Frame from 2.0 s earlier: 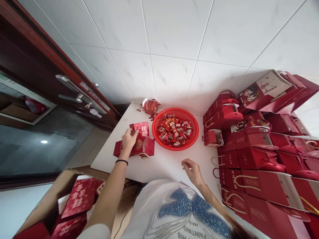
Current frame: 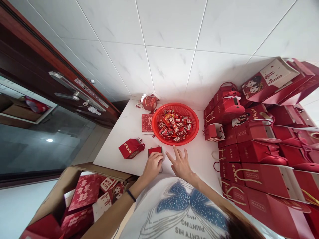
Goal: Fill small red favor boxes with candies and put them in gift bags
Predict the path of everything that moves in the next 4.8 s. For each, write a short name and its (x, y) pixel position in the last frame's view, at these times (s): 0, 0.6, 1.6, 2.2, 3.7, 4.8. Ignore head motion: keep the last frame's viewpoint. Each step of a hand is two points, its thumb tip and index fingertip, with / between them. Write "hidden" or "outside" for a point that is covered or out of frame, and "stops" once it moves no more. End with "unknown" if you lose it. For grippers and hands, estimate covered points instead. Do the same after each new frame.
small red favor box with gold cord handles: (155, 153) (156, 147) (167, 158) (174, 157) stops
handful of red and orange wrapped candies: hidden hidden hidden hidden (188, 133) (194, 142)
left hand: (161, 159)/(165, 160) (149, 149)/(152, 143) (163, 165)/(161, 151) (170, 164)/(169, 151) (177, 131)/(180, 128) (178, 128)/(177, 123)
right hand: (173, 165)/(165, 152) (160, 164)/(154, 160) (175, 167)/(172, 150) (179, 161)/(182, 148) (186, 132)/(189, 130) (191, 137)/(191, 136)

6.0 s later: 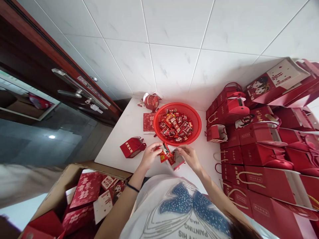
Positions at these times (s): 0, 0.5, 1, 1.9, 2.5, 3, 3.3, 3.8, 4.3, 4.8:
small red favor box with gold cord handles: (176, 159) (176, 159) (174, 160) (176, 161) (180, 161) (180, 163) (182, 163) (181, 163) (186, 160) (194, 158)
handful of red and orange wrapped candies: (166, 153) (175, 153) (175, 161) (176, 161) hidden hidden hidden hidden hidden hidden
left hand: (164, 149)/(163, 144) (172, 151)/(171, 143) (166, 160)/(169, 156) (165, 166)/(171, 155) (170, 171)/(173, 171) (177, 164)/(178, 159) (178, 162)/(181, 157) (178, 161)/(179, 158) (182, 158)/(183, 156) (198, 160)/(200, 153)
right hand: (176, 150)/(176, 149) (180, 152)/(180, 151) (181, 155)/(176, 154) (185, 164)/(183, 156) (184, 161)/(186, 152) (187, 164)/(182, 158) (191, 161)/(187, 156) (187, 164)/(189, 168) (197, 156)/(198, 158) (199, 156)/(198, 159)

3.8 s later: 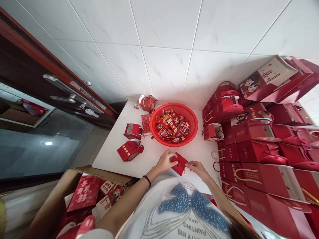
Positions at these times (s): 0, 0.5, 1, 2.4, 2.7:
small red favor box with gold cord handles: (179, 164) (185, 160) (192, 158) (223, 158) (228, 151)
left hand: (176, 162)/(177, 158) (180, 159)/(180, 156) (195, 159)/(197, 153) (219, 140)/(225, 138) (217, 139)/(222, 136)
right hand: (185, 164)/(187, 168) (194, 155)/(195, 158) (196, 156)/(195, 159) (238, 158)/(235, 161) (249, 152)/(247, 156)

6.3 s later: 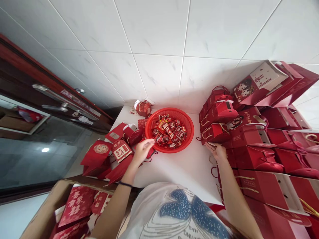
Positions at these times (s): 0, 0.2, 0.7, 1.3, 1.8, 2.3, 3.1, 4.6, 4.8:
small red favor box with round gold emblem: (133, 134) (133, 134) (134, 133) (173, 178) (172, 174) (171, 171) stops
handful of red wrapped candies: hidden hidden hidden hidden hidden hidden (174, 138) (188, 155) (187, 154)
left hand: (153, 143)/(154, 141) (131, 143)/(132, 139) (136, 136)/(137, 138) (171, 175)/(175, 176) (168, 172)/(168, 179) (161, 179)/(164, 161) (158, 165)/(157, 156) (175, 144)/(173, 136) (178, 140)/(175, 140)
right hand: (210, 142)/(212, 141) (210, 143)/(211, 143) (191, 153)/(191, 153) (181, 167)/(179, 156) (181, 167)/(174, 164) (181, 171)/(180, 166) (174, 142)/(173, 139) (186, 151)/(186, 149) (187, 148)/(184, 147)

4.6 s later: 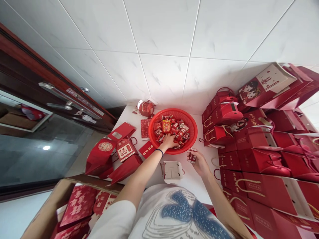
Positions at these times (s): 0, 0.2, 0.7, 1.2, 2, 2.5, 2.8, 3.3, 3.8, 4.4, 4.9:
handful of red wrapped candies: (192, 157) (191, 155) (193, 154) (189, 143) (196, 147) (192, 152) (191, 157) (187, 163) (183, 166) (175, 167) (172, 168)
left hand: (178, 145)/(176, 137) (181, 141)/(178, 140) (173, 134)/(170, 137) (174, 135)/(172, 136) (174, 140)/(178, 139) (179, 140)/(180, 142) (173, 161)/(175, 159) (164, 164)/(169, 162) (167, 172)/(172, 157) stops
right hand: (190, 152)/(189, 150) (191, 149)/(188, 148) (191, 148)/(189, 147) (188, 137)/(188, 139) (194, 143)/(194, 139) (192, 148)/(191, 146) (191, 153)/(189, 151) (184, 161)/(185, 160) (179, 165)/(182, 165) (177, 161)/(175, 160) (173, 164)/(171, 158)

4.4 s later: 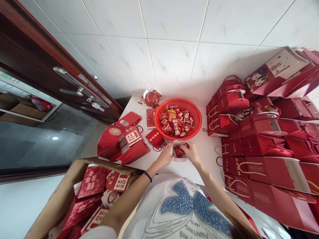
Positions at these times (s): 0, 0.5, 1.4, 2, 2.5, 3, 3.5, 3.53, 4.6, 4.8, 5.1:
small red favor box with round gold emblem: (179, 151) (177, 151) (179, 151) (180, 151) (179, 153) (179, 154) (179, 154) (178, 154) (181, 155) (183, 156) (189, 155)
left hand: (171, 156)/(175, 143) (171, 156)/(174, 143) (172, 157)/(175, 144) (176, 154)/(178, 150) (173, 153)/(176, 145) (174, 152)/(175, 152) (174, 152)/(170, 148) (175, 152)/(170, 148) (175, 152)/(178, 149) (179, 149)/(182, 146) (192, 153)/(195, 146)
right hand: (182, 145)/(180, 145) (178, 148)/(176, 143) (185, 154)/(183, 151) (183, 155)/(182, 152) (181, 163)/(182, 153) (183, 156)/(185, 153) (182, 155)/(189, 157) (182, 155)/(189, 157) (183, 150)/(185, 153) (183, 152)/(184, 153) (189, 152)/(189, 154)

